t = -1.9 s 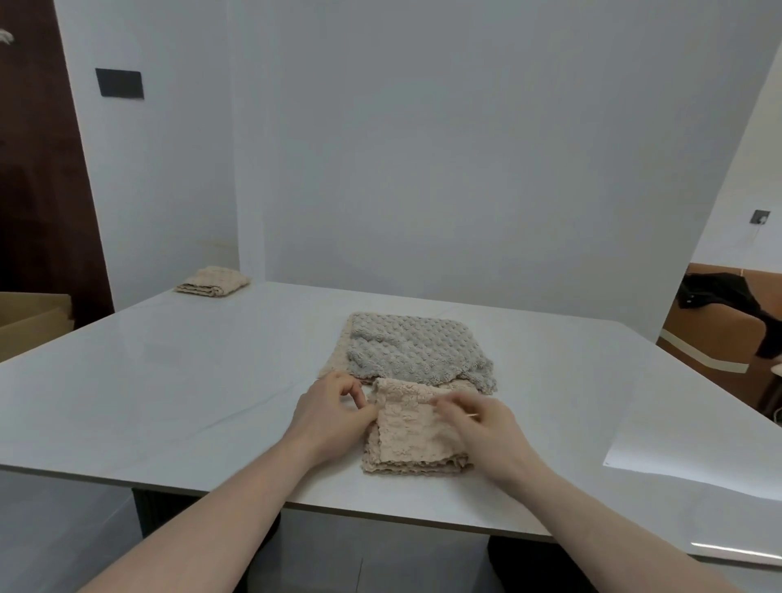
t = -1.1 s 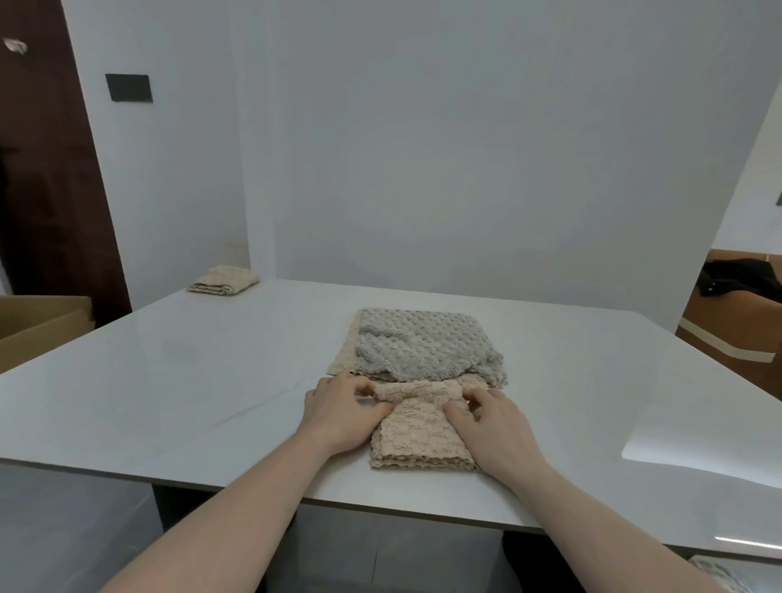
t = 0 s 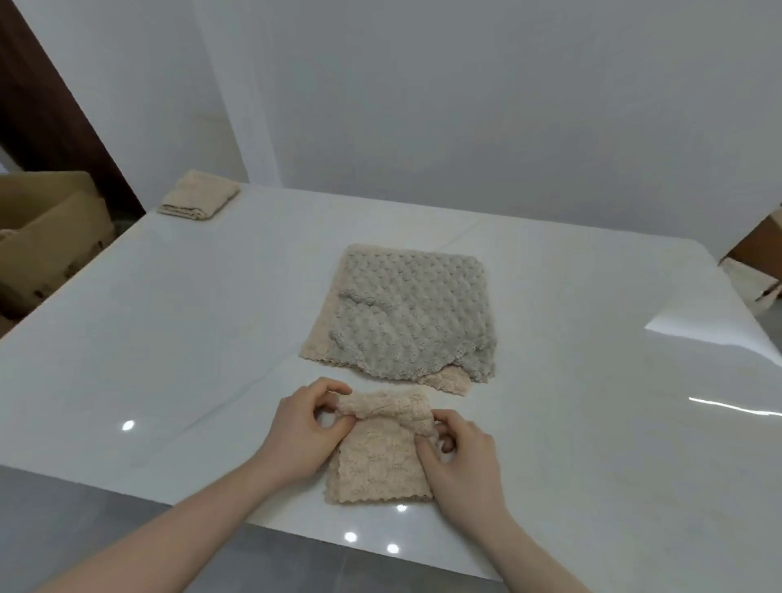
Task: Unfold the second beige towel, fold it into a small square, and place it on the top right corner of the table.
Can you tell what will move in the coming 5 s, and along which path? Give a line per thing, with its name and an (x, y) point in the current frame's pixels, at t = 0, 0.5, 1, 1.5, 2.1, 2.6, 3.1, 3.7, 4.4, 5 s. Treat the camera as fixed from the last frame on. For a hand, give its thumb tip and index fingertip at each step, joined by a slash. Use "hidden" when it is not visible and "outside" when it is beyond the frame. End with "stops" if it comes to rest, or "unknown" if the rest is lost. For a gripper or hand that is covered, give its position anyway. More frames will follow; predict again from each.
beige towel: (381, 447) (453, 512) (602, 440) outside outside outside outside (757, 272) (685, 267) (682, 270)
left hand: (356, 419)/(354, 399) (410, 446)/(389, 418) (596, 418)/(568, 437) outside outside outside outside outside/(776, 255) (750, 285)/(697, 284) outside/(732, 348)
right hand: (419, 440)/(421, 424) (530, 504)/(516, 487) (713, 430)/(691, 406) outside outside outside outside outside/(779, 247) (754, 265)/(705, 252) (763, 286)/(713, 260)

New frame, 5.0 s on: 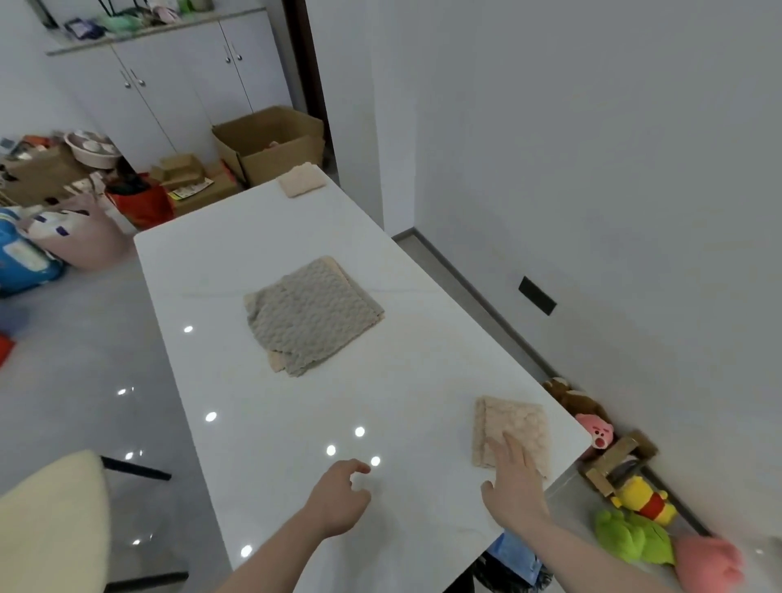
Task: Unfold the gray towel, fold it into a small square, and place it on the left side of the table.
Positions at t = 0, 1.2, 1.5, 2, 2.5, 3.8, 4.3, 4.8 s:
left hand: (363, 492)/(369, 466) (219, 472)/(240, 446) (187, 424)/(209, 401) (90, 423)/(112, 404) (153, 340)/(176, 329) (230, 321)/(244, 320) (229, 321)/(238, 317) (226, 327)/(239, 318)
right hand: (488, 480)/(494, 436) (284, 492)/(310, 445) (229, 465)/(257, 427) (162, 457)/(191, 424) (183, 385)/(208, 366) (273, 362)/(269, 352) (267, 355)/(271, 358) (253, 351)/(271, 345)

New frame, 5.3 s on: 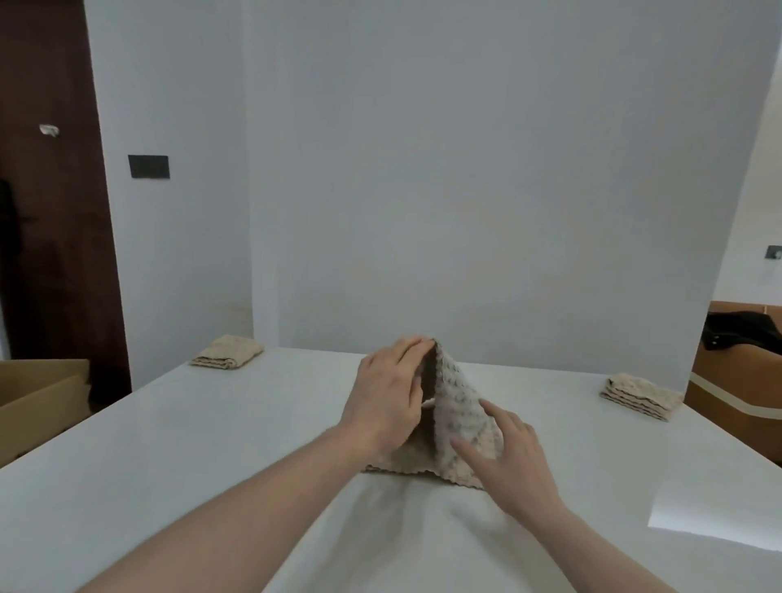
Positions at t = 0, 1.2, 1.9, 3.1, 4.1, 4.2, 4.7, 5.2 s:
gray towel: (452, 407) (470, 511) (478, 528) (469, 525) (469, 547) (470, 547) (480, 557) (465, 534)
left hand: (416, 376)/(430, 340) (435, 364)/(435, 360) (406, 403)/(398, 415) (391, 453)/(396, 456) (380, 577)/(385, 568) (382, 575)/(384, 569) (439, 545)/(434, 534) (501, 556)/(481, 496)
right hand: (456, 436)/(480, 397) (631, 444)/(633, 468) (558, 424)/(567, 438) (559, 480)/(551, 484) outside outside (547, 573)/(540, 571) (510, 540)/(519, 494)

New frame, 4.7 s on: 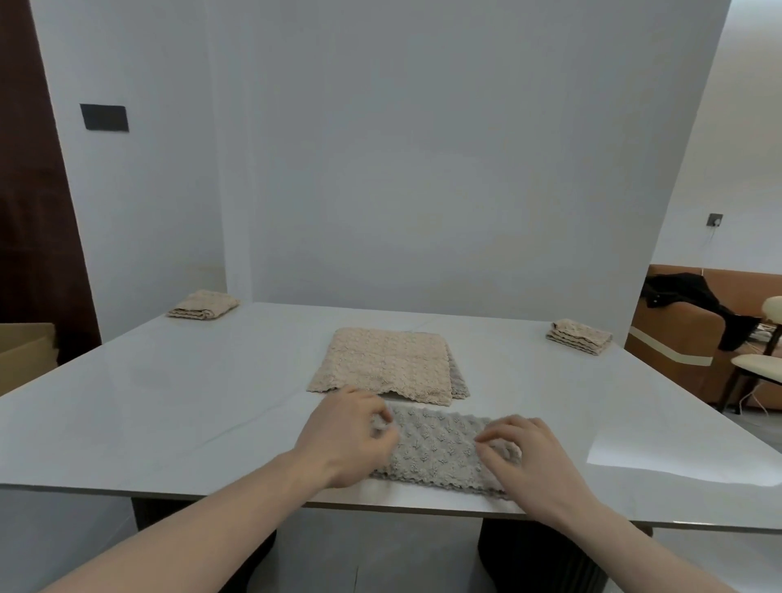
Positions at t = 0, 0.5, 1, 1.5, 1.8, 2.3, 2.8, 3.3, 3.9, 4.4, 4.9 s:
gray towel: (431, 449) (421, 438) (429, 432) (409, 433) (413, 437) (418, 437) (406, 424) (375, 431) stops
left hand: (395, 426)/(393, 424) (446, 441)/(434, 404) (447, 435)/(431, 399) (370, 419)/(350, 392) (352, 409)/(341, 394) (345, 416)/(340, 397) (340, 413)/(339, 395) (336, 409)/(344, 401) (357, 407)/(350, 414) (346, 423)/(341, 426) (346, 396)/(327, 421)
right hand: (478, 445)/(474, 445) (455, 432)/(465, 402) (455, 426)/(463, 397) (455, 427)/(468, 396) (493, 410)/(507, 407) (495, 425)/(498, 416) (442, 352)/(458, 336) (373, 385)/(383, 361) (405, 413)/(398, 399) (395, 426)/(393, 408) (405, 414)/(408, 393)

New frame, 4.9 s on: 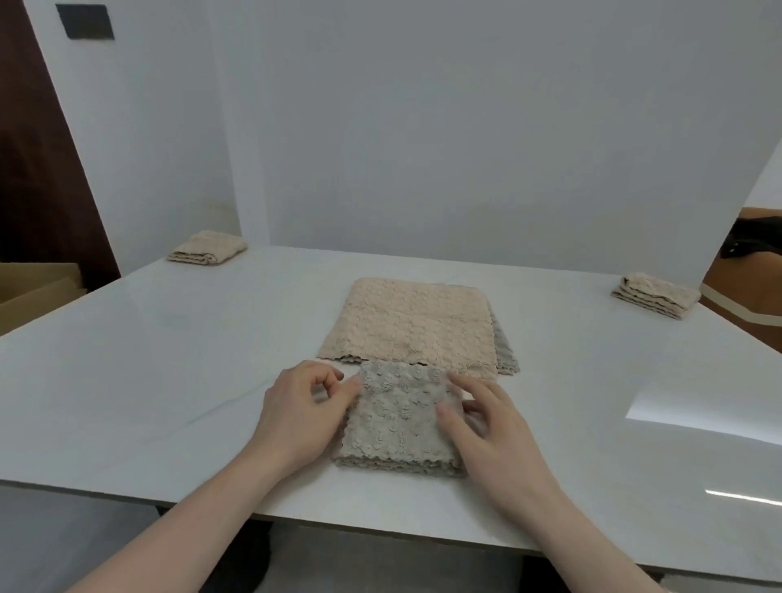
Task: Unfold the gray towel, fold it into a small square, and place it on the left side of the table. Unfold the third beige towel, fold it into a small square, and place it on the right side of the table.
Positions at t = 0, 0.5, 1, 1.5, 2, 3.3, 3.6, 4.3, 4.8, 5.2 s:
gray towel: (400, 417) (402, 434) (378, 378) (296, 321) (145, 282) (146, 281) (147, 291) stops
left hand: (360, 375)/(336, 405) (384, 402)/(362, 407) (336, 295)/(314, 306) (226, 255)/(202, 259) (59, 214)/(42, 223) (108, 237)/(136, 236) (77, 272)/(128, 275) (141, 181)/(194, 171) (201, 189)/(258, 189) (308, 174)/(342, 167)
right hand: (439, 405)/(443, 374) (441, 413)/(452, 380) (427, 322)/(422, 327) (340, 247)/(343, 257) (149, 218)/(162, 224) (114, 249)/(135, 267) (118, 281)/(158, 297) (224, 161)/(262, 162) (330, 155)/(361, 152) (446, 136)/(450, 128)

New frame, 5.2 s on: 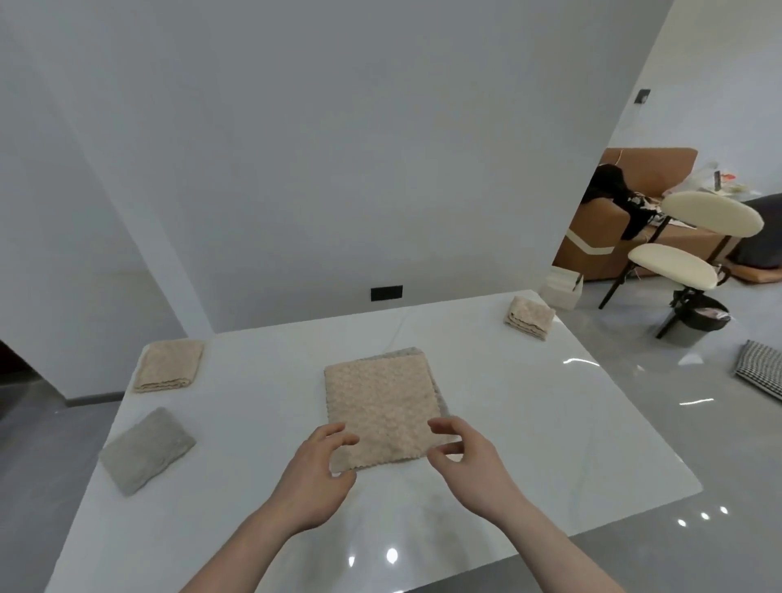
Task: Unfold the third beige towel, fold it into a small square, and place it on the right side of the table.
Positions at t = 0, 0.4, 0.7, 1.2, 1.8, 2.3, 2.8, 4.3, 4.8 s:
beige towel: (382, 408) (382, 408) (382, 408) (382, 408) (384, 412) (386, 410) (387, 408) (407, 413) (440, 498)
left hand: (351, 466)/(360, 435) (397, 478)/(397, 442) (376, 491)/(375, 455) (373, 457)/(375, 433) (377, 462)/(373, 433) (363, 457)/(368, 451) (356, 452)/(357, 457) (376, 427)/(381, 416) (417, 521)/(405, 531)
right hand: (432, 448)/(428, 422) (466, 425)/(456, 403) (451, 434)/(439, 412) (459, 427)/(450, 406) (430, 450)/(425, 434) (434, 458)/(429, 443) (442, 437)/(439, 441) (491, 419)/(482, 410) (547, 481)/(539, 494)

